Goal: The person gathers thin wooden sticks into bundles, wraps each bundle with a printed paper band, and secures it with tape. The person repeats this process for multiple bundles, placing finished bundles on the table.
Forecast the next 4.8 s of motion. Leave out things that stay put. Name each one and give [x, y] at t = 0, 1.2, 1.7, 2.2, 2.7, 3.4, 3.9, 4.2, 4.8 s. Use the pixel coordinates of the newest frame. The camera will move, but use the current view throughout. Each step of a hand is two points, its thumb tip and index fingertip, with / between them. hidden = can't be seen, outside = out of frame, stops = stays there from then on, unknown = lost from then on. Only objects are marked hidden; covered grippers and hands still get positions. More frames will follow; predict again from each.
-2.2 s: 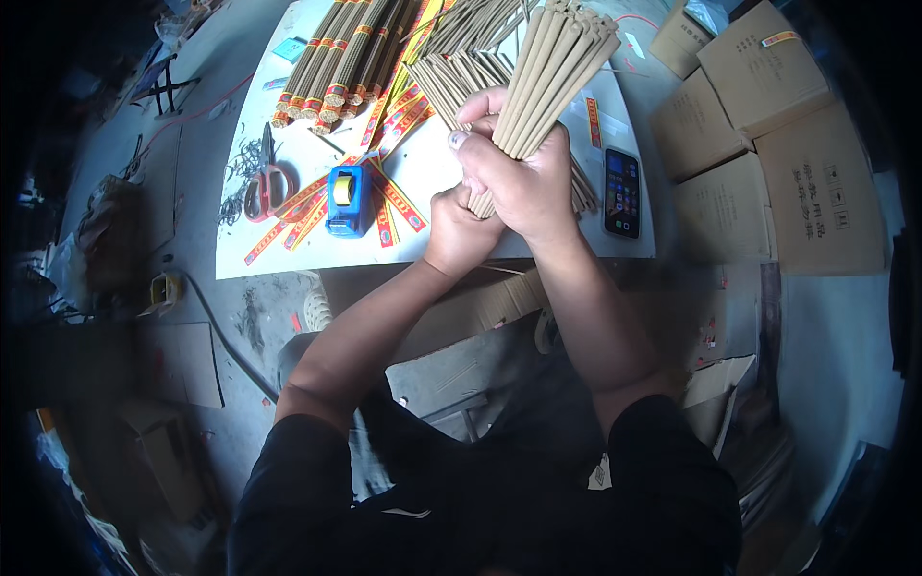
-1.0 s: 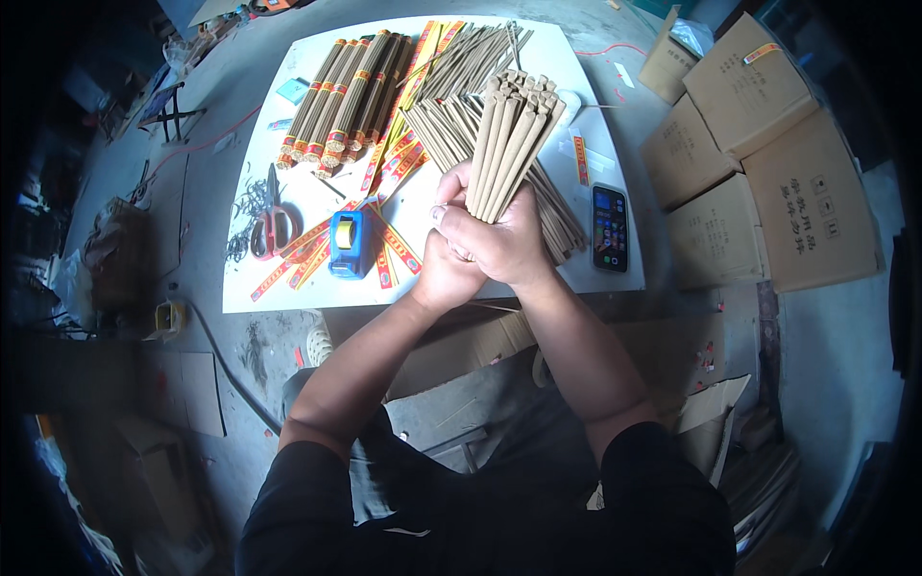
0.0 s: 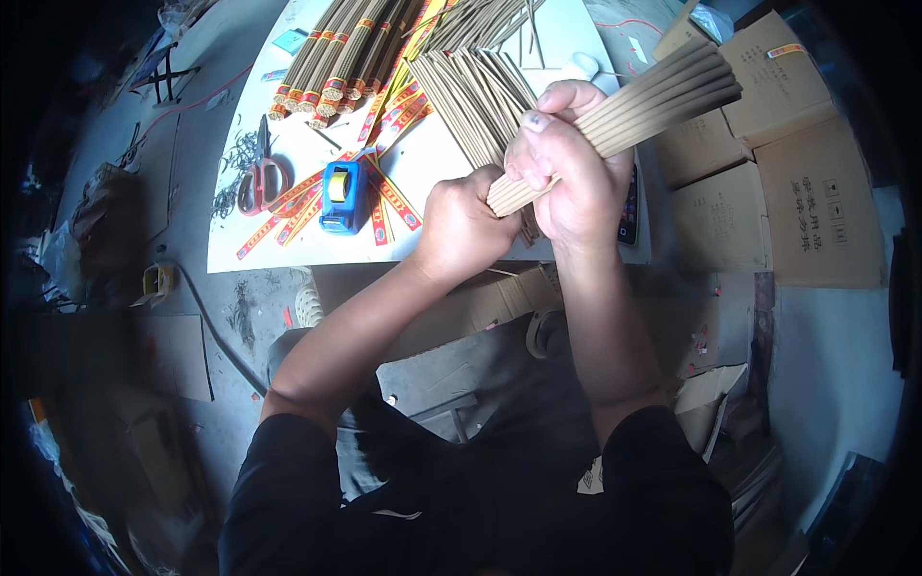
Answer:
bundle of thin wooden sticks: [565, 156] [477, 190] [450, 200] [274, 196] [278, 198] [278, 185] [306, 172] [334, 163] [344, 166]
red and yellow printed paper band: [396, 200] [396, 200] [396, 200] [396, 200] [396, 200] [386, 174] [410, 171] [403, 170] [402, 182]
left hand: [521, 207]/[506, 196] [452, 249]/[450, 246] [433, 256]/[440, 259] [262, 192]/[286, 208] [266, 189]/[293, 202] [267, 182]/[294, 196] [300, 182]/[322, 200] [325, 189]/[351, 196] [334, 190]/[359, 205]
right hand: [535, 117]/[538, 101] [462, 154]/[468, 143] [436, 166]/[437, 153] [396, 192]/[404, 170] [403, 191]/[413, 175] [411, 181]/[419, 169] [429, 186]/[442, 182] [419, 187]/[437, 186] [422, 189]/[427, 177]

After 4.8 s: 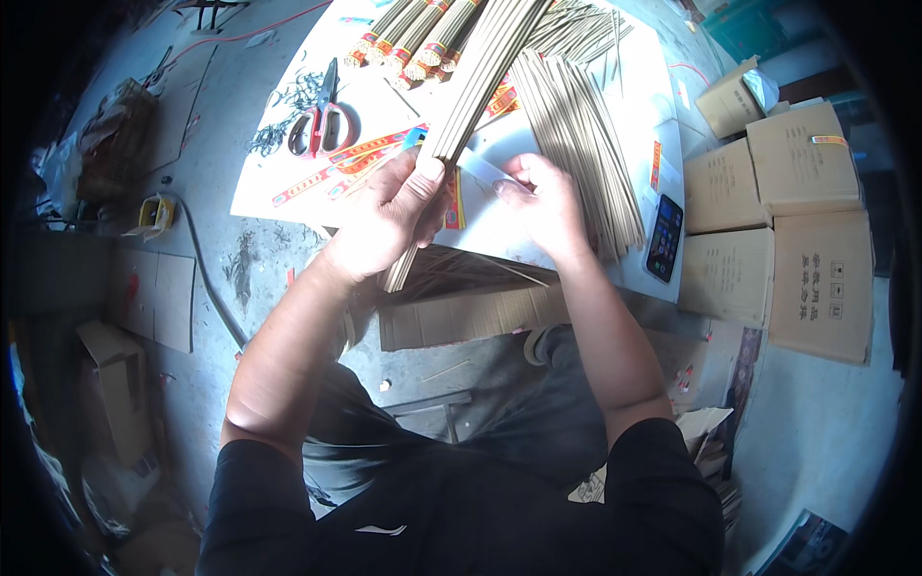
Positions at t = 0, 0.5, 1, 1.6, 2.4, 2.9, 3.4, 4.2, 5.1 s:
bundle of thin wooden sticks: [449, 137] [505, 184] [506, 195] [518, 204] [502, 189] [489, 186] [491, 195] [491, 250] [493, 262]
red and yellow printed paper band: [486, 170] [531, 223] [514, 225] [501, 232] [507, 248] [496, 240] [500, 259] [491, 264] [501, 270]
left hand: [436, 158]/[450, 181] [487, 219]/[488, 213] [487, 231]/[493, 197] [489, 241]/[491, 196] [478, 227]/[491, 189] [467, 201]/[473, 228] [470, 206]/[481, 228] [495, 254]/[492, 272] [491, 271]/[510, 263]
right hand: [496, 182]/[502, 171] [522, 199]/[513, 194] [518, 212]/[503, 197] [523, 202]/[511, 193] [503, 210]/[489, 196] [517, 228]/[505, 221] [538, 246]/[508, 231] [509, 252]/[497, 243] [517, 254]/[510, 242]

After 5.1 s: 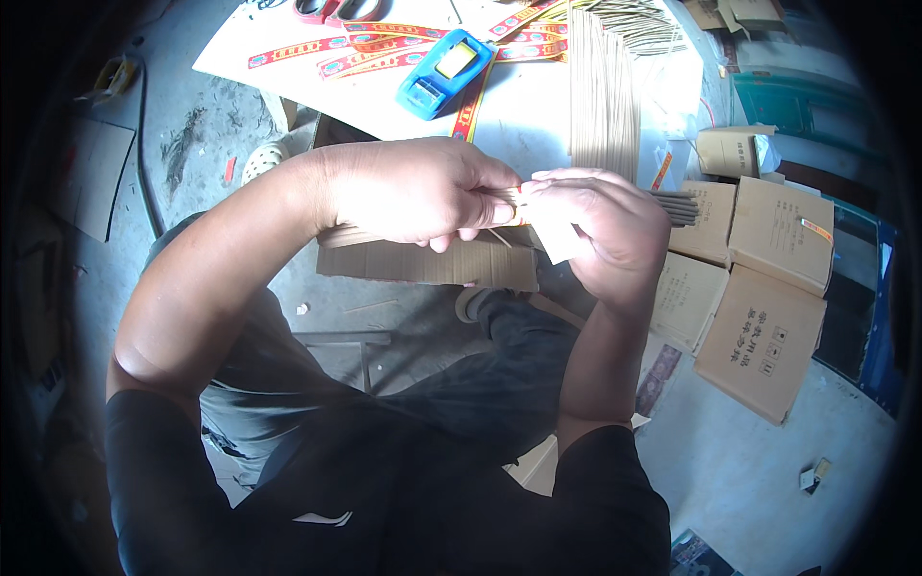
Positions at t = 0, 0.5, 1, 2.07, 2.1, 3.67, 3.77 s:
bundle of thin wooden sticks: [507, 207] [505, 209] [500, 202] [481, 198] [481, 200] [493, 194] [483, 189]
red and yellow printed paper band: [545, 223] [512, 207] [520, 191] [496, 176] [496, 177] [518, 184] [512, 184]
left hand: [503, 217]/[517, 214] [491, 216]/[509, 199] [483, 221]/[473, 210] [461, 222]/[450, 201] [460, 222]/[449, 201] [473, 202]/[509, 168] [478, 217]/[509, 184]
right hand: [540, 209]/[541, 193] [531, 199]/[542, 183] [521, 197]/[538, 157] [505, 182]/[513, 165] [504, 181]/[513, 160] [519, 163]/[536, 125] [520, 161]/[536, 117]

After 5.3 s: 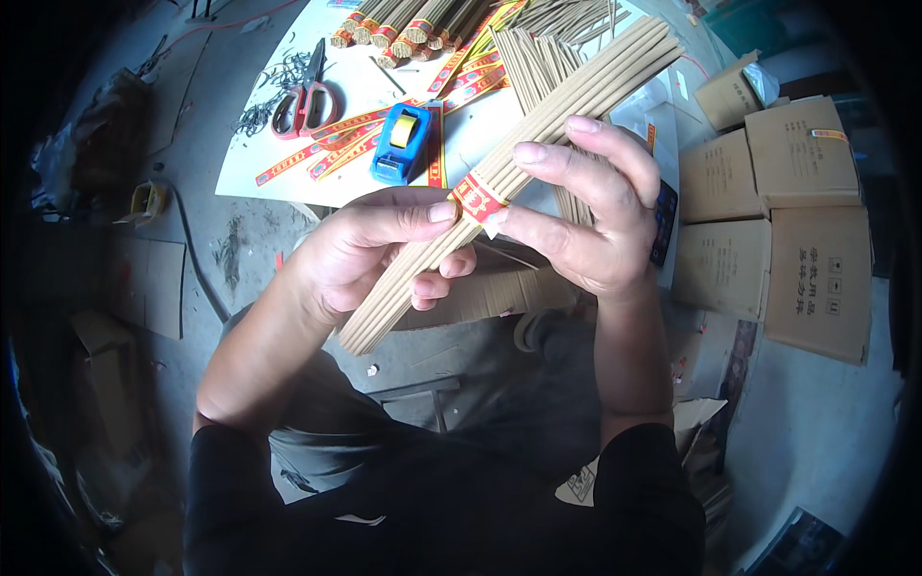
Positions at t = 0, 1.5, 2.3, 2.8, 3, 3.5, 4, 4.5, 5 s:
bundle of thin wooden sticks: [493, 181] [486, 227] [431, 172] [344, 127] [371, 133] [397, 138] stops
red and yellow printed paper band: [477, 199] [472, 239] [420, 193] [342, 118] [372, 132] [398, 141] stops
blue tape dispenser: [402, 143] [402, 143] [402, 143] [411, 138] [418, 148] [438, 148] stops
left hand: [438, 193]/[477, 219] [486, 266]/[480, 248] [419, 201]/[431, 217] [343, 119]/[367, 138] [375, 134]/[397, 154] [402, 146]/[423, 163] stops
right hand: [511, 218]/[511, 212] [502, 235]/[481, 171] [475, 203]/[464, 157] [421, 155]/[427, 164] [440, 157]/[442, 162] [465, 156]/[463, 159] [472, 156]/[469, 158] [470, 167]/[470, 161] [473, 179]/[467, 164]

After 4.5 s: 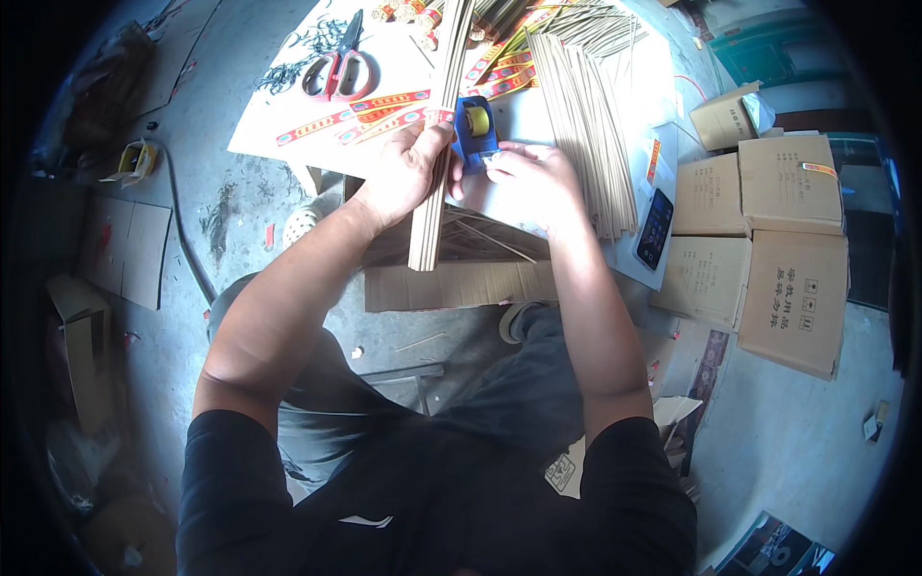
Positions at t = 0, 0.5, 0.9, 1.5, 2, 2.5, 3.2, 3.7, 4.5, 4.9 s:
bundle of thin wooden sticks: [439, 118] [440, 118] [442, 118] [489, 116] [498, 131] [498, 130] [493, 129] [484, 123] [518, 123] [565, 210]
red and yellow printed paper band: [439, 118] [440, 118] [441, 119] [480, 140] [488, 153] [487, 152] [479, 153] [474, 147] [485, 177] [500, 252]
left hand: [444, 123]/[458, 148] [445, 121]/[458, 151] [444, 122]/[457, 151] [484, 144]/[494, 171] [496, 167]/[503, 163] [498, 163]/[494, 167] [491, 162]/[490, 173] [458, 136]/[490, 157] [472, 160]/[495, 196] [521, 299]/[505, 276]
right hand: [495, 155]/[493, 151] [498, 167]/[490, 152] [492, 170]/[490, 168] [549, 164]/[532, 159] [519, 152]/[499, 154] [504, 153]/[502, 152] [498, 148]/[493, 128] [501, 143]/[486, 122] [592, 142]/[540, 80] [624, 134]/[599, 93]

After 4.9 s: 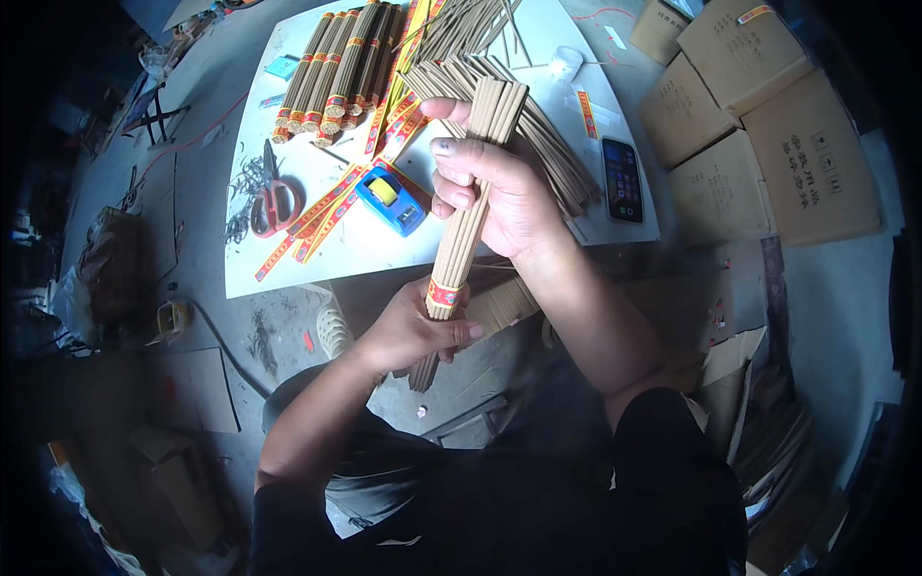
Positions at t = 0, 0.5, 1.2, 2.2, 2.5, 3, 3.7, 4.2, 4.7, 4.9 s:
bundle of thin wooden sticks: [462, 235] [482, 246] [447, 272] [436, 291] [428, 306] [428, 306] [421, 305] [417, 313] stops
red and yellow printed paper band: [444, 294] [450, 309] hidden hidden [419, 355] [413, 360] [408, 365] [404, 369] [406, 368] [413, 367]
left hand: [477, 327]/[464, 311] [478, 335]/[461, 332] [494, 294]/[474, 305] [465, 274]/[461, 271] [478, 296]/[475, 290] [470, 291]/[466, 287] [467, 275]/[462, 259] [466, 288]/[468, 290] [464, 296]/[453, 303] [464, 292]/[455, 298]
right hand: [445, 143]/[424, 114] [505, 143]/[470, 125] [424, 195]/[402, 166] [393, 209]/[384, 183] [402, 223]/[374, 199] [402, 196]/[384, 183] [404, 166]/[390, 177] [404, 166]/[388, 186] [428, 152]/[360, 161] [373, 264]/[354, 229]

